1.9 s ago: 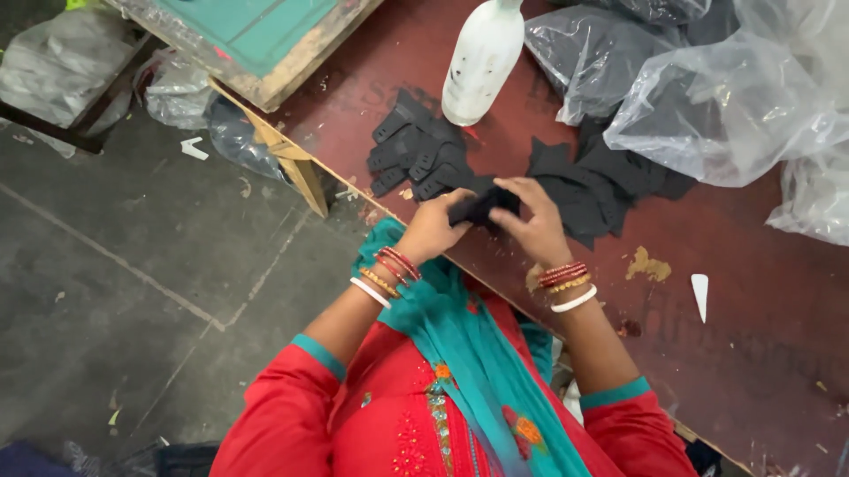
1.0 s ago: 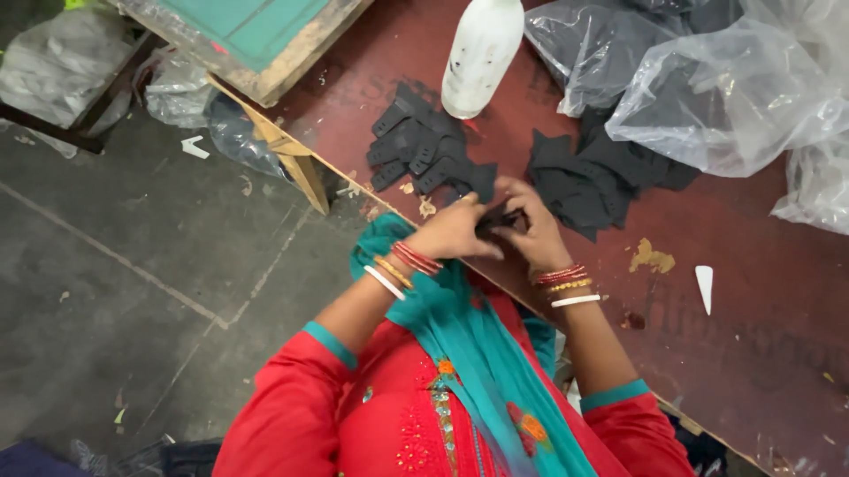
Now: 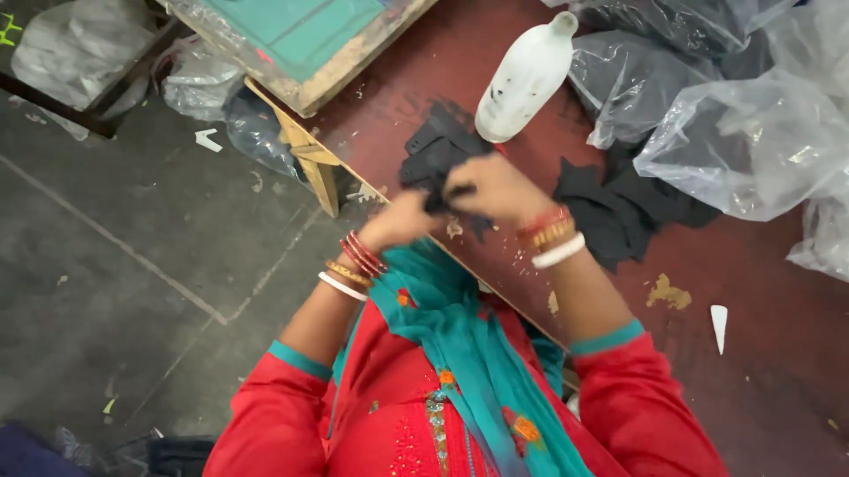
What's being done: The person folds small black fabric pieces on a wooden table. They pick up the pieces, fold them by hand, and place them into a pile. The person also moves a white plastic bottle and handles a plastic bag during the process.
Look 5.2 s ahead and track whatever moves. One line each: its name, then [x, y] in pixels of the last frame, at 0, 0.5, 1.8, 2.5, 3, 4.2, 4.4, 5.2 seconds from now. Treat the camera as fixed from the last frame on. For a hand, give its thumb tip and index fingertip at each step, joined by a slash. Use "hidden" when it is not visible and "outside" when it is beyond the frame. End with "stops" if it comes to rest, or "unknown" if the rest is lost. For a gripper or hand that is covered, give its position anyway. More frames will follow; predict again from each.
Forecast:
stack of black fabric pieces: [436, 199] [343, 152] [431, 202] [404, 188] [353, 177] [447, 206] [466, 196] [496, 215]
bunch of perforated black fabric pieces: [438, 148] [441, 176] [445, 169] [440, 174] [420, 194] hidden hidden hidden
left hand: [442, 216]/[436, 199] [367, 164]/[363, 164] [426, 177]/[443, 203] [411, 209]/[411, 193] [375, 195]/[372, 193] [463, 218]/[474, 218] [470, 221]/[476, 224] [471, 231]/[479, 194]
right hand: [458, 196]/[452, 186] [430, 153]/[432, 137] [458, 217]/[449, 179] [447, 224]/[442, 206] [438, 210]/[431, 168] [453, 241]/[447, 189] [478, 254]/[478, 178] [489, 241]/[500, 182]

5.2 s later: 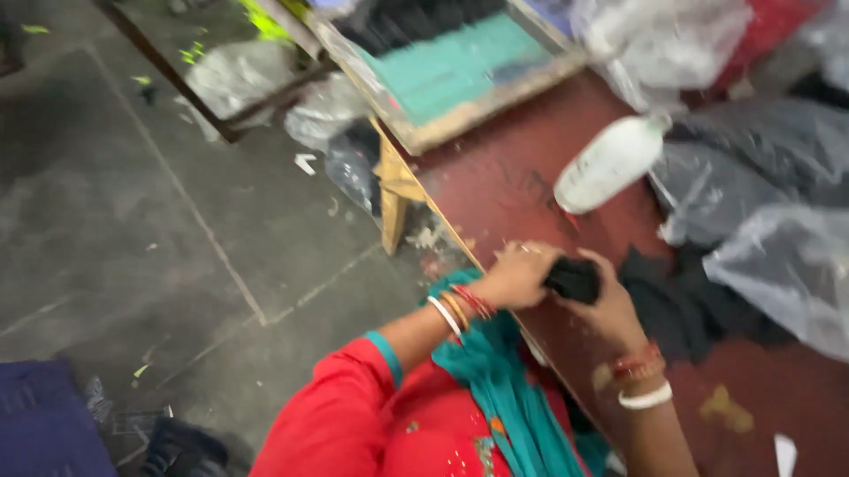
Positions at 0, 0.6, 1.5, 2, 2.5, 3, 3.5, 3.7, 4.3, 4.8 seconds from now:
stack of black fabric pieces: [573, 278] [591, 270] [586, 248] [558, 260] [570, 256] [492, 100] [385, 42] [393, 38] stops
left hand: [544, 287]/[560, 255] [575, 285]/[593, 247] [576, 278]/[571, 240] [548, 245]/[540, 215] [567, 240]/[558, 222] [489, 185]/[481, 185] [482, 178]/[479, 172] [483, 186]/[485, 183] [483, 180]/[489, 171] [502, 209]/[494, 206]
right hand: [560, 300]/[583, 249] [573, 282]/[595, 243] [580, 269]/[574, 263] [549, 279]/[567, 260] [555, 276]/[569, 245] [471, 119]/[480, 106] [364, 48]/[382, 49] [375, 45]/[397, 39] [375, 45]/[409, 27] [417, 32]/[417, 10]

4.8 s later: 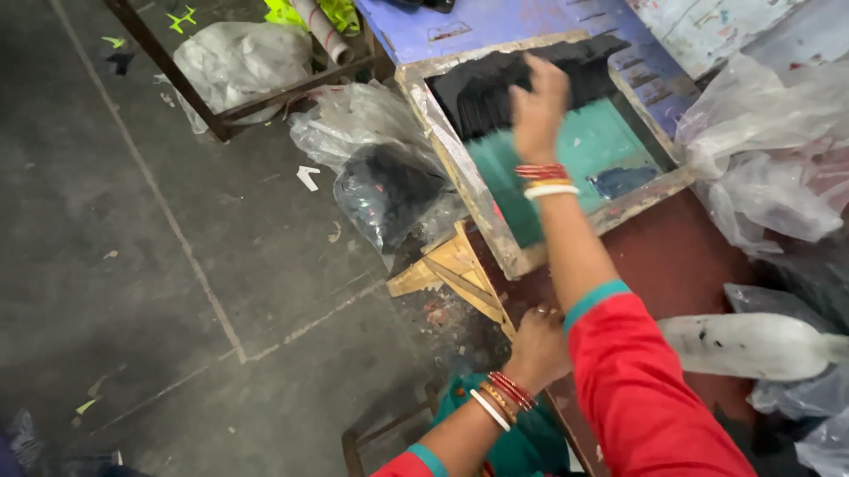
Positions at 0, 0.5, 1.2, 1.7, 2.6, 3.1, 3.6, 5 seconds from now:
empty clear plastic bag: [843, 439] [843, 439] [843, 439] [843, 439] [843, 439] [846, 429] hidden outside
left hand: [586, 343]/[572, 331] [578, 333]/[568, 323] [577, 326]/[568, 317] [571, 319]/[567, 315] [701, 429]/[704, 420] [683, 401]/[676, 390] [697, 408]/[692, 399] outside
right hand: [515, 98]/[523, 72] [547, 119]/[529, 123] [490, 132]/[471, 134] [551, 286]/[537, 274] outside outside unknown

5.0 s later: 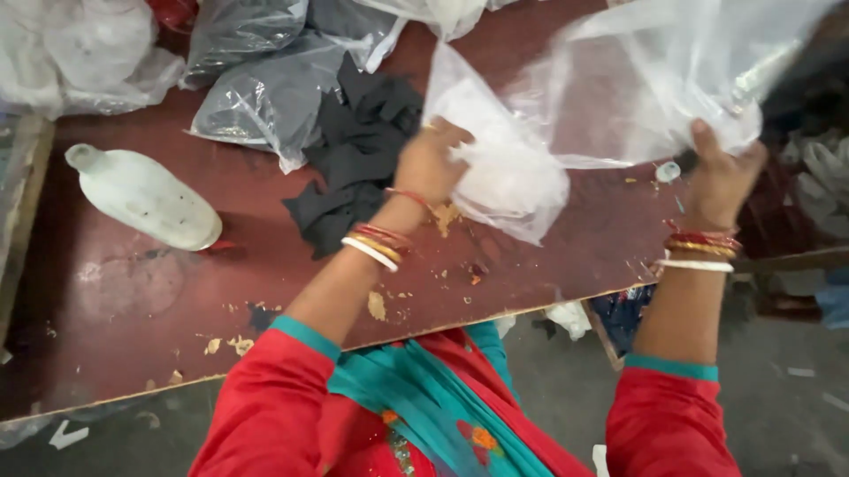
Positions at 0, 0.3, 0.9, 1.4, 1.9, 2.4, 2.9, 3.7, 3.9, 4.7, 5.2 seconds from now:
empty clear plastic bag: [657, 82] [596, 188] [569, 140] hidden hidden hidden hidden hidden hidden hidden hidden
plastic bag with white contents: [497, 162] [476, 149] [468, 124] [574, 145] [589, 122] [587, 104] [494, 136] stops
stack of pointed black fabric pieces: hidden hidden hidden hidden hidden hidden hidden [299, 316] [276, 313] [274, 305] [326, 345]
left hand: [466, 167]/[472, 145] [450, 109]/[439, 93] [548, 119]/[536, 119] [534, 296]/[556, 277] [338, 376]/[341, 354] [331, 348]/[328, 336] [332, 343]/[328, 329] [323, 316]/[340, 302] [293, 321]/[305, 305] [292, 311]/[303, 317] [340, 350]/[332, 332]
right hand: [687, 132]/[708, 108] [592, 222]/[633, 188] [530, 203]/[551, 164] [564, 176]/[577, 144] [571, 132]/[567, 106] [580, 92]/[581, 91] [415, 212]/[398, 209] [339, 325]/[329, 299] [345, 280]/[347, 249] [331, 241]/[317, 209] [339, 341]/[330, 328]

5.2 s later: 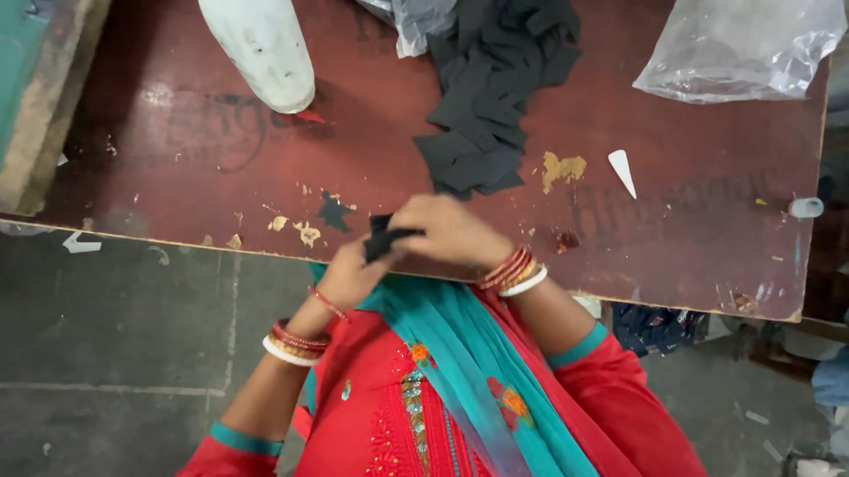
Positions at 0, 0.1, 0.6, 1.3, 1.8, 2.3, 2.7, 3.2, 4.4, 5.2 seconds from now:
stack of pointed black fabric pieces: [386, 237] [362, 209] [358, 190] [355, 180] [382, 183] [368, 181] [391, 184] [381, 192] [399, 204] [417, 190]
left hand: [395, 247]/[390, 228] [388, 228]/[392, 223] [381, 199]/[390, 212] [377, 191]/[383, 199] [408, 189]/[418, 192] [394, 190]/[396, 204] [420, 202]/[424, 212] [403, 203]/[400, 186] [422, 225]/[428, 219] [440, 220]/[443, 203]
right hand: [405, 236]/[398, 221] [425, 186]/[426, 169] [457, 146]/[472, 129] [491, 129]/[495, 101] [439, 201]/[432, 181] [505, 115]/[501, 82] [417, 223]/[409, 195] [432, 214]/[440, 176] [434, 228]/[396, 184] [449, 224]/[447, 222]

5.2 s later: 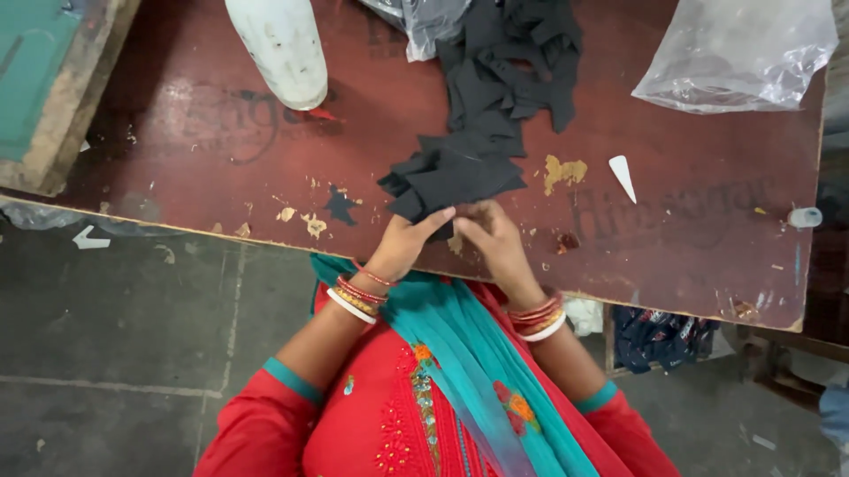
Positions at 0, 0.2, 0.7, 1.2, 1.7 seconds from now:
stack of pointed black fabric pieces: [431, 188] [470, 211] [457, 200] [470, 194] [486, 181]
left hand: [452, 218]/[456, 202] [464, 239]/[468, 220] [451, 229]/[440, 171] [468, 233]/[452, 189] [480, 209]/[480, 173]
right hand: [461, 223]/[459, 221] [456, 227]/[451, 227] [460, 223]/[470, 198] [457, 205]/[451, 194] [552, 210]/[545, 207]

